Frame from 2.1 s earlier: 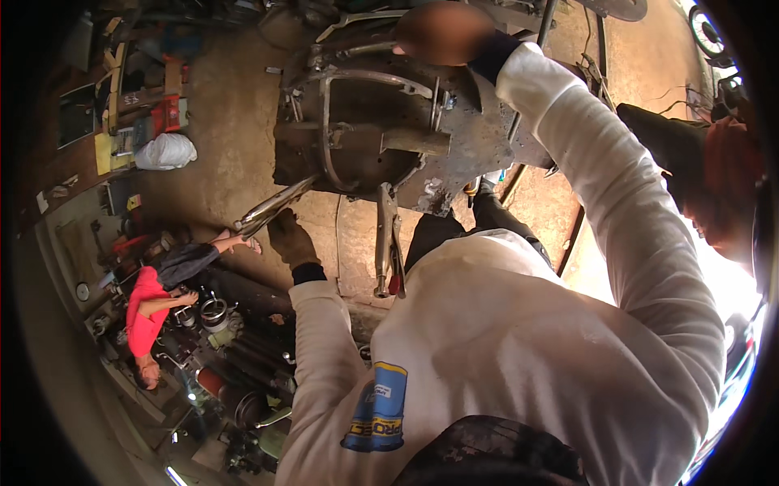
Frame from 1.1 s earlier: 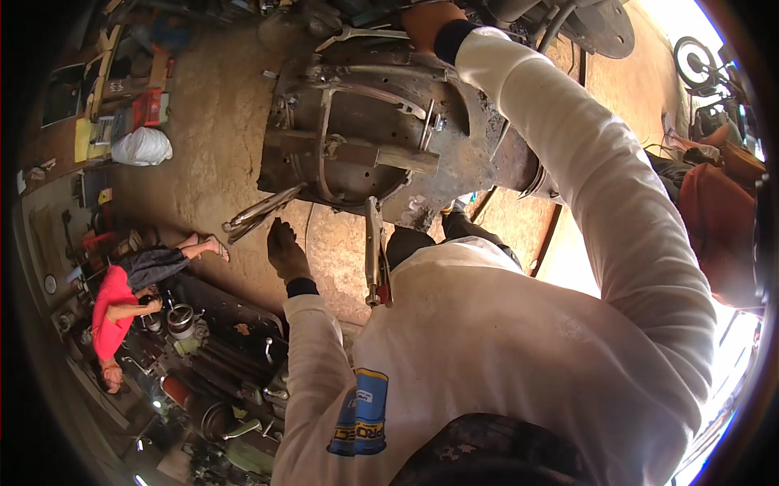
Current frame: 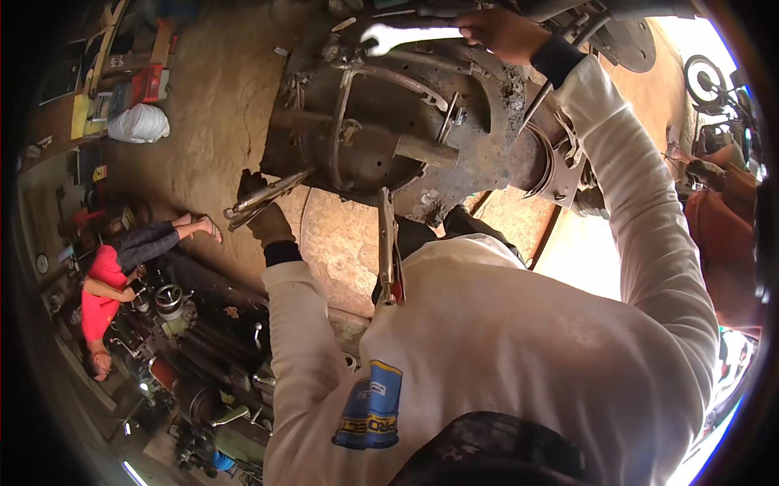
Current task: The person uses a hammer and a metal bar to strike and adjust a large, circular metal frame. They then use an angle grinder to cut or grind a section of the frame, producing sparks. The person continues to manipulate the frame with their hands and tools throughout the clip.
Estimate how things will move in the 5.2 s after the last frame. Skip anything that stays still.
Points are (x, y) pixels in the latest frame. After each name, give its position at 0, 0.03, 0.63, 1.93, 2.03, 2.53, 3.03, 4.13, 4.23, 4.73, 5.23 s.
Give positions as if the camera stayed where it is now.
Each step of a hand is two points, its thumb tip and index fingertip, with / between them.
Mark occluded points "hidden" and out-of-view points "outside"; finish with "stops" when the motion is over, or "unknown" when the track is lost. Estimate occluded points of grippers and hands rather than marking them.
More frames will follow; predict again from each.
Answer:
silver open-end wrench: (420, 34) (415, 37) (361, 57) (338, 20) (350, 28) (341, 67) (335, 70) (370, 24) (363, 35) (324, 78) (241, 116)
left hand: (256, 181)/(254, 171) (249, 179)/(250, 169) (279, 148)/(261, 136) (285, 147)/(265, 136) (282, 147)/(263, 136) (269, 137)/(265, 137) (268, 137)/(265, 136) (279, 147)/(265, 136) (272, 144)/(264, 138) (270, 140)/(264, 137) (270, 135)/(266, 132)
right hand: (460, 35)/(456, 33) (454, 37)/(453, 33) (371, 55)/(381, 44) (410, 42)/(426, 41) (399, 50)/(413, 43) (348, 57)/(354, 43) (344, 65)/(333, 53) (404, 50)/(420, 37) (391, 53)/(404, 39) (358, 57)/(371, 39) (362, 50)/(377, 31)

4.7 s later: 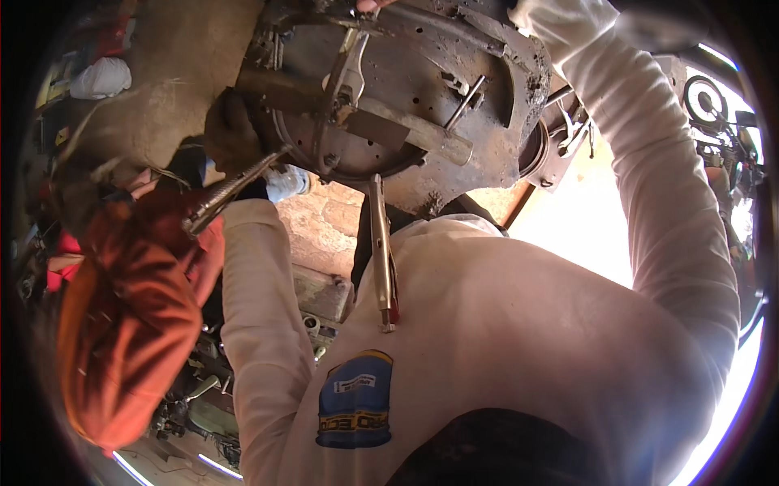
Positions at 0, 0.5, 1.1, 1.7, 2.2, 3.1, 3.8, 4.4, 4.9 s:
silver open-end wrench: (354, 51) (363, 40) (360, 41) (364, 42) (422, 20) (362, 41) (348, 42) (408, 63) (399, 29)
right hand: (367, 5)/outside outside (353, 3)/outside (375, 17)/outside (454, 9)/(475, 8) outside (342, 9)/outside (439, 34)/(449, 30) (426, 8)/outside

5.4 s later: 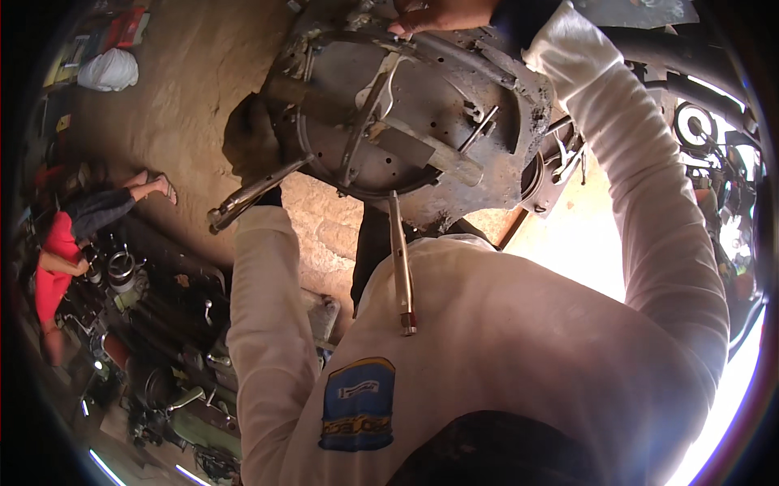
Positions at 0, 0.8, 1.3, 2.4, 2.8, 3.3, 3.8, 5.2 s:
silver open-end wrench: (389, 63) (403, 68) (436, 74) (390, 65) (383, 67) (371, 69) (418, 85) (416, 65)
right hand: (398, 29)/(414, 14) (421, 42)/(425, 37) (466, 53)/(486, 55) (399, 26)/(416, 9) (382, 26)/(397, 10) (372, 28)/(371, 22) (439, 63)/(453, 57) (427, 39)/(452, 30)

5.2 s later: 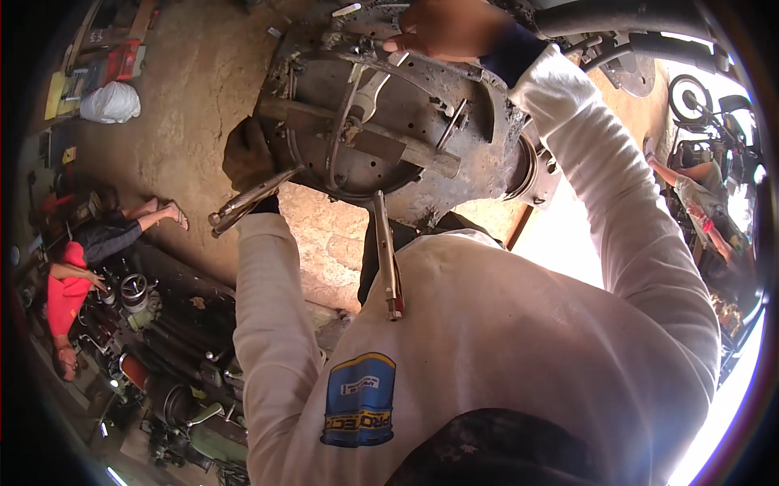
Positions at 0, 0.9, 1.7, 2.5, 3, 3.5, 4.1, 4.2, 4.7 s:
silver open-end wrench: (387, 69) (346, 75) (335, 60) (388, 47) stops
left hand: (256, 117)/(252, 117) (252, 118)/(250, 121) (258, 115)/(254, 118) (261, 109)/(255, 108) (277, 108)/(271, 98) (284, 107)/(279, 96) (289, 117)/(278, 101) (290, 118)/(280, 102) (282, 114)/(281, 101)
right hand: (396, 45)/(422, 33) (338, 38)/(339, 34) (361, 24)/(381, 14) (487, 136)/(471, 123) (503, 141)/(488, 121) (486, 267)/(488, 261) (431, 272)/(433, 269) (431, 267)/(433, 266) (428, 261)/(428, 264)

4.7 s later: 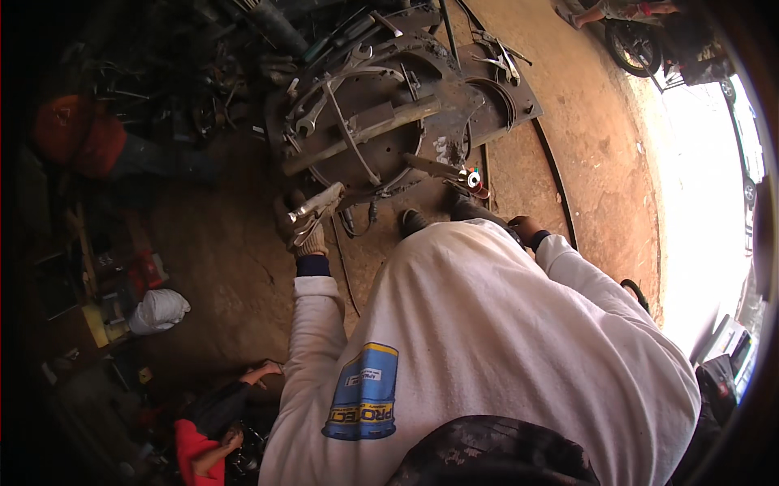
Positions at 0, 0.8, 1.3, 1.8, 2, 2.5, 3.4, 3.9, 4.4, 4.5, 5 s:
left hand: (304, 199)/(296, 193) (311, 202)/(300, 197) (309, 194)/(294, 194) (309, 194)/(296, 197) (310, 194)/(295, 195) (312, 196)/(296, 194) (305, 199)/(294, 192) (309, 204)/(290, 202) (303, 212)/(282, 210) stops
right hand: (503, 228)/(506, 232) (502, 221)/(506, 224) (504, 219)/(506, 218) (504, 219)/(507, 219) (504, 220)/(507, 220) (505, 218)/(508, 217) (505, 218)/(505, 219) (506, 207)/(506, 207) (517, 193)/(517, 195) (521, 190)/(520, 192) (520, 185)/(523, 191)

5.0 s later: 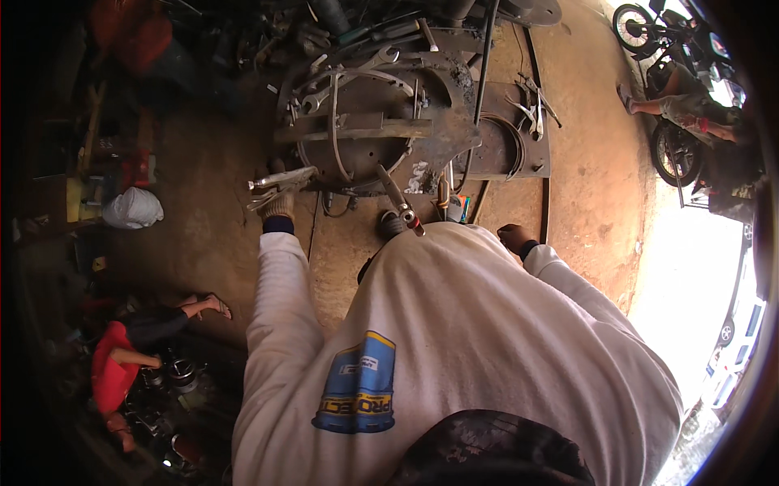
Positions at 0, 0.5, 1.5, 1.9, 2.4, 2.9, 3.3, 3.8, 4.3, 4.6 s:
ball-peen hammer: hidden hidden (305, 58) (305, 58) (298, 61) (262, 67) (260, 65) (280, 25) (389, 76) (333, 93)
left hand: (292, 172)/(273, 164) (291, 170)/(278, 164) (293, 173)/(279, 169) (284, 163)/(275, 159) (282, 158)/(274, 158) (282, 157)/(275, 155) (284, 159)/(277, 158) (282, 160)/(276, 158) (290, 166)/(282, 161) (289, 166)/(280, 162)
right hand: (498, 234)/(499, 240) (490, 244)/(489, 245) (403, 44)/(408, 40) (365, 65)/(370, 58) (375, 68)/(373, 57) (370, 68)/(359, 67) (351, 62)/(352, 54) (371, 3)/(378, 3) (465, 93)/(468, 81) (434, 96)/(431, 84)

